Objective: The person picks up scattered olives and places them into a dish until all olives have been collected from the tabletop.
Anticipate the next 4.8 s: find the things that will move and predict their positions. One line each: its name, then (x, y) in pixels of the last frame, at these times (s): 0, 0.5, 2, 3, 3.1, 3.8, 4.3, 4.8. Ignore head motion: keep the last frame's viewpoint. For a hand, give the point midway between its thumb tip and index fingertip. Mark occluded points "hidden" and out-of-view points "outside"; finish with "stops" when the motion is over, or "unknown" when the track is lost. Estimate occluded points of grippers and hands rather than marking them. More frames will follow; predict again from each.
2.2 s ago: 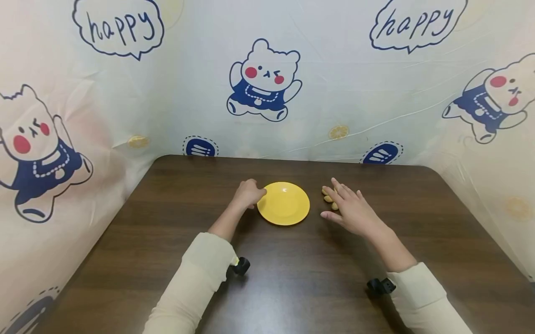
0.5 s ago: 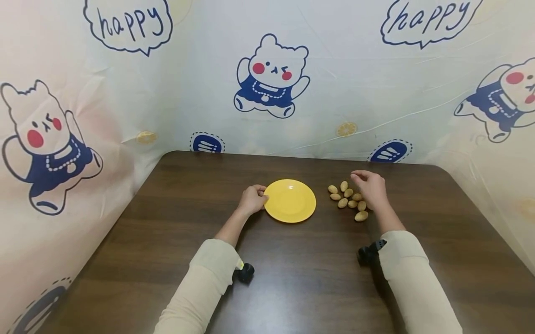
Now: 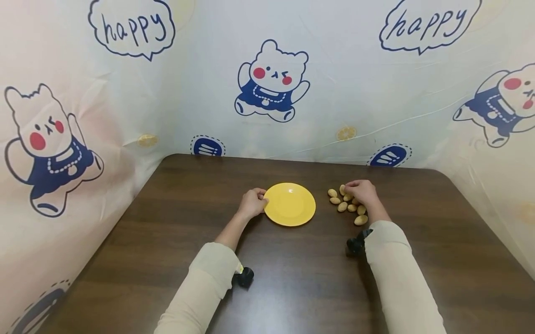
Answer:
tan olive: (343, 189) (342, 189) (321, 180) (288, 185) (286, 186) (282, 191) stops
right hand: (337, 188) (336, 189) (315, 179) (281, 185) (279, 186) (274, 190) (273, 190) (279, 191)

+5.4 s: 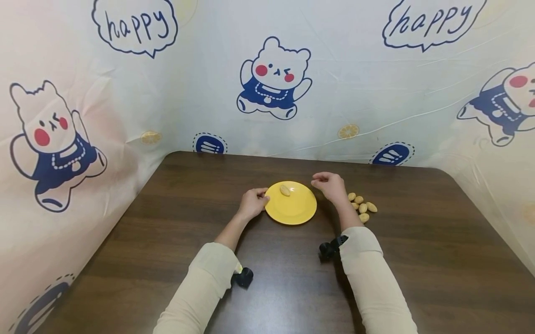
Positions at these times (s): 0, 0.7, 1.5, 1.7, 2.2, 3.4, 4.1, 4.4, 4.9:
tan olive: (334, 191) (334, 191) (333, 190) (333, 190) (331, 189) (306, 186) (293, 188) stops
right hand: (305, 180) (327, 183) (326, 189) (326, 189) (324, 188) (298, 185) (285, 188) stops

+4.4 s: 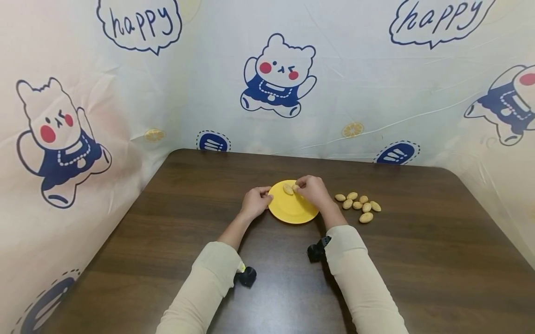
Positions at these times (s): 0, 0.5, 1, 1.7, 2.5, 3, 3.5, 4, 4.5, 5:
right hand: (287, 187) (287, 187) (290, 186) (305, 183) (328, 185) (349, 189) (365, 197) (366, 204) (368, 204) (363, 196)

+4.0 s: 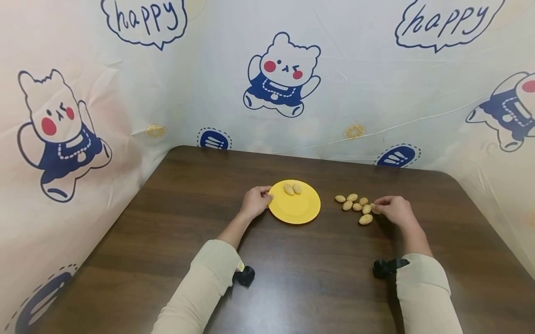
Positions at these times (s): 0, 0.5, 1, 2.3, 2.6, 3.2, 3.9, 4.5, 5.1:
tan olive: (375, 209) (375, 208) (371, 200) (333, 190) (322, 188) (307, 187) (303, 191) stops
right hand: (367, 206) (369, 206) (364, 198) (326, 188) (314, 186) (299, 186) (296, 190) stops

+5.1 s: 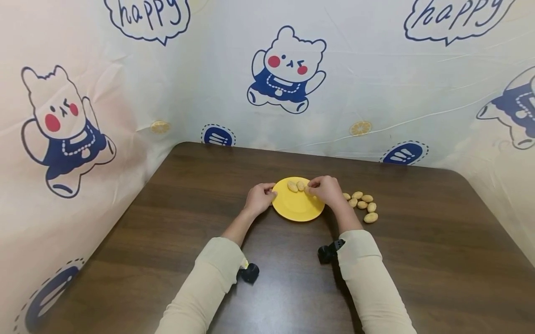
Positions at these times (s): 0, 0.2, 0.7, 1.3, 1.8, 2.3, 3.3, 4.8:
tan olive: (357, 195) (357, 195) (357, 195) (357, 195) (357, 195) (357, 195) (356, 195) (342, 185)
right hand: (300, 188) (301, 187) (314, 184) (337, 185) (348, 185) (352, 190) (351, 196) (339, 185)

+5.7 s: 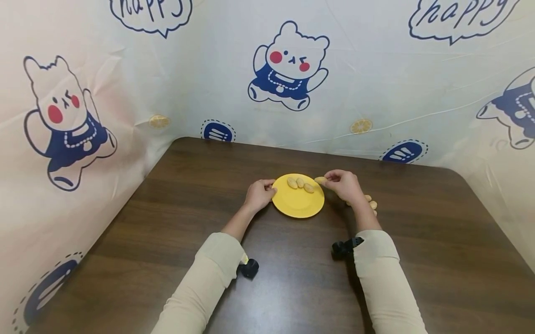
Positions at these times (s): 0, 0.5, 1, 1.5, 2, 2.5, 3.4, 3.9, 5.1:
tan olive: (320, 180) (304, 180) (292, 189) stops
right hand: (316, 180) (301, 181) (288, 188) (285, 192) (284, 191) (284, 191) (300, 185) (318, 181) (337, 192)

